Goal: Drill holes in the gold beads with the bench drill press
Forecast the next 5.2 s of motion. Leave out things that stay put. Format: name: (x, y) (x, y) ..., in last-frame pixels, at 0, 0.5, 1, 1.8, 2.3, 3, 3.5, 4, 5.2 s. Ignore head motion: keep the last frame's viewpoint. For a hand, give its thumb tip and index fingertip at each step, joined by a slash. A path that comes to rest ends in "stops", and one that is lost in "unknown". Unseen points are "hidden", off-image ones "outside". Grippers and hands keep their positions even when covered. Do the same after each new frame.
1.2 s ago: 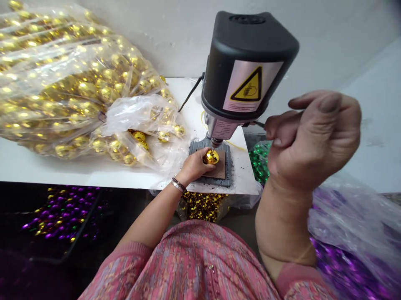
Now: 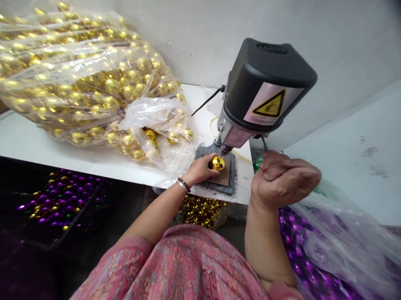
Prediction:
gold bead: (218, 163) (210, 180) hidden hidden hidden hidden hidden hidden hidden
gold bead: hidden hidden hidden hidden (191, 151) (209, 158) (216, 163) stops
drill press feed lever with red grip: (266, 149) (291, 132) (288, 134) (291, 134) (290, 135) (284, 117) (284, 116) (290, 138) (264, 151)
left hand: (218, 174)/(219, 157) (209, 193)/(215, 172) (171, 146)/(168, 138) (182, 138)/(173, 136) (194, 156)/(192, 148) (213, 164)/(210, 155) (214, 170)/(217, 155) stops
right hand: (312, 168)/(282, 168) (365, 91)/(328, 106) (353, 104)/(322, 113) (352, 109)/(320, 118) (350, 109)/(318, 112) (330, 44)/(323, 67) (328, 45)/(324, 66) (342, 107)/(303, 114) (299, 166)/(276, 168)

